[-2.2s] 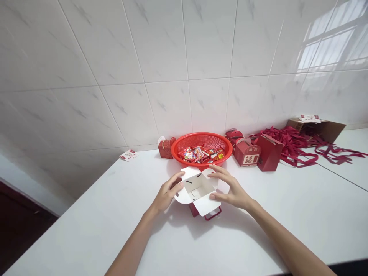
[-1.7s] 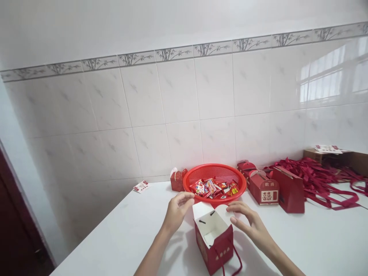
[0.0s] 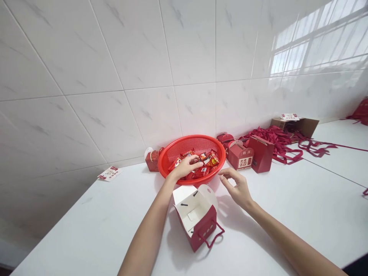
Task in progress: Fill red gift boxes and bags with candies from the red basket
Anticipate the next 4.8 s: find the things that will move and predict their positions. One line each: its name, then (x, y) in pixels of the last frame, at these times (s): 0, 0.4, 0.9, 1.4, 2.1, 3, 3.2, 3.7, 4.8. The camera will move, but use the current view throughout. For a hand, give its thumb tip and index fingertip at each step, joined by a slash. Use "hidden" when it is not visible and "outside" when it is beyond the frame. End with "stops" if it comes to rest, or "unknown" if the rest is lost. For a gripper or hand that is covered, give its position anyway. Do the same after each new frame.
left hand: (205, 163)/(202, 163) (202, 165)/(197, 159) (198, 183)/(199, 178) (199, 184)/(199, 179) (201, 183)/(200, 179) (207, 184)/(210, 179) (201, 177)/(206, 172) (207, 186)/(208, 177) (207, 182)/(202, 182)
right hand: (221, 174)/(218, 176) (201, 156)/(201, 155) (203, 170)/(202, 167) (203, 183)/(202, 171) (204, 174)/(203, 168) (202, 157)/(205, 154) (206, 151)/(206, 153) (213, 150)/(208, 156) (209, 155)/(211, 155)

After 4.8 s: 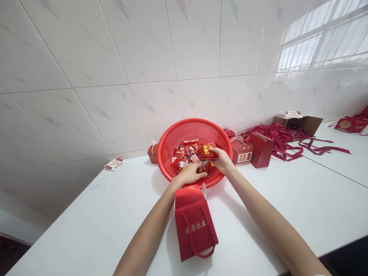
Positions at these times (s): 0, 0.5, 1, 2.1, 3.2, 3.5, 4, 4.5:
red plastic basket: (194, 153) (194, 153) (191, 153) (194, 159) (197, 160) (199, 161) stops
left hand: (207, 175)/(201, 175) (205, 179)/(210, 166) (204, 177)/(208, 175) (203, 183)/(204, 187) (201, 184)/(201, 180) (201, 180)/(198, 173) (192, 181)/(187, 176) (191, 184)/(192, 178)
right hand: (209, 149)/(211, 149) (211, 149)/(211, 148) (204, 145)/(205, 144) (207, 181)/(202, 166) (199, 171)/(198, 166) (201, 179)/(196, 167) (203, 187)/(200, 175) (207, 185)/(205, 175)

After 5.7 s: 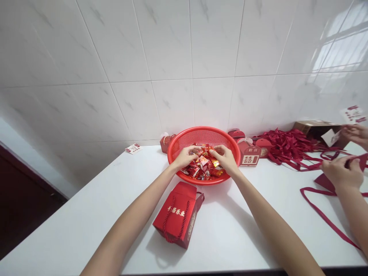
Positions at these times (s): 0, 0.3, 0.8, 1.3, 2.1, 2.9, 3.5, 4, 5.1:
handful of wrapped candies: (207, 151) (205, 152) (211, 152) (210, 153) (220, 150) (222, 152) (219, 152) (214, 152) (210, 149)
left hand: (199, 157)/(202, 150) (204, 157)/(204, 149) (193, 166)/(194, 169) (197, 175)/(198, 155) (199, 177)/(201, 169) (197, 171)/(201, 172) (207, 159)/(200, 159) (203, 147)/(196, 150) (197, 152)/(199, 148)
right hand: (209, 149)/(212, 151) (203, 160)/(204, 157) (212, 153)/(216, 152) (211, 153)/(212, 151) (219, 149)/(220, 147) (220, 151)/(221, 151) (221, 150)/(221, 153) (217, 149)/(217, 152) (210, 140)/(210, 145)

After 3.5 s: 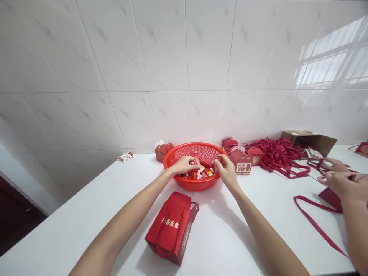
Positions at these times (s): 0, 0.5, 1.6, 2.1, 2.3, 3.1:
handful of wrapped candies: (214, 161) (209, 161) (205, 158) (206, 160) (207, 161) (197, 162)
left hand: (202, 168)/(195, 168) (198, 156)/(191, 159) (192, 161)/(194, 157) (198, 185)/(202, 184) (198, 181)/(199, 179) (197, 157)/(191, 161)
right hand: (215, 159)/(216, 162) (211, 158)/(212, 161) (205, 149)/(205, 154) (205, 153)/(205, 156) (208, 153)/(207, 155) (200, 161)/(200, 159)

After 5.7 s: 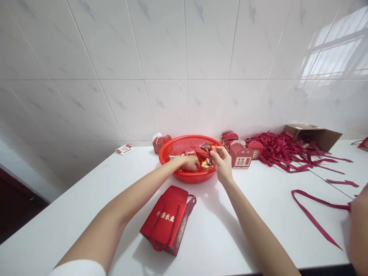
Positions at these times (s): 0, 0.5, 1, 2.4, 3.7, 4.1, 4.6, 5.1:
red gift box with rope handles: (167, 219) (167, 219) (167, 219) (167, 219) (195, 216) (196, 211) (194, 214) (192, 210)
handful of wrapped candies: (209, 150) (209, 150) (208, 150) (200, 153) (202, 154) (187, 176) (185, 214) (185, 214)
left hand: (194, 172)/(196, 172) (185, 162)/(192, 157) (198, 176)/(205, 172) (198, 161)/(197, 154) (190, 212)/(187, 219) (178, 213)/(189, 227) (183, 226)/(189, 229) (186, 164)/(192, 166)
right hand: (210, 151)/(213, 150) (211, 150)/(214, 151) (211, 150)/(213, 151) (204, 153)/(209, 151) (207, 153)/(212, 148) (195, 174)/(195, 169) (194, 206)/(188, 200) (213, 214)/(211, 194)

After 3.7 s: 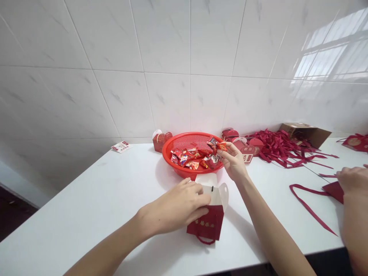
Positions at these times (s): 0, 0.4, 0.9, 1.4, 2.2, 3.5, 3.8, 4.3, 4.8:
red gift box with rope handles: (207, 212) (207, 208) (206, 210) (205, 206) (205, 206) (205, 214) (210, 220) (212, 217) (216, 217)
handful of wrapped candies: (216, 151) (206, 173) (206, 212) (206, 212) (206, 212) (206, 212) (206, 212) hidden hidden
red and white candy packet: hidden hidden hidden (194, 153) (197, 154) (207, 216) hidden hidden hidden
left hand: (204, 209)/(201, 216) (191, 211)/(203, 223) (197, 222)/(203, 225) (194, 161)/(200, 163) (198, 158)/(188, 164) (195, 200)/(183, 215) (194, 211)/(197, 201) (209, 221)/(211, 199) (213, 212)/(220, 200)
right hand: (218, 150)/(221, 145) (209, 171)/(208, 165) (209, 202)/(201, 196) (227, 210)/(223, 190) (225, 214)/(227, 188) (218, 220)/(222, 203) (226, 218)/(227, 201) (226, 201)/(229, 186) (227, 216)/(226, 195)

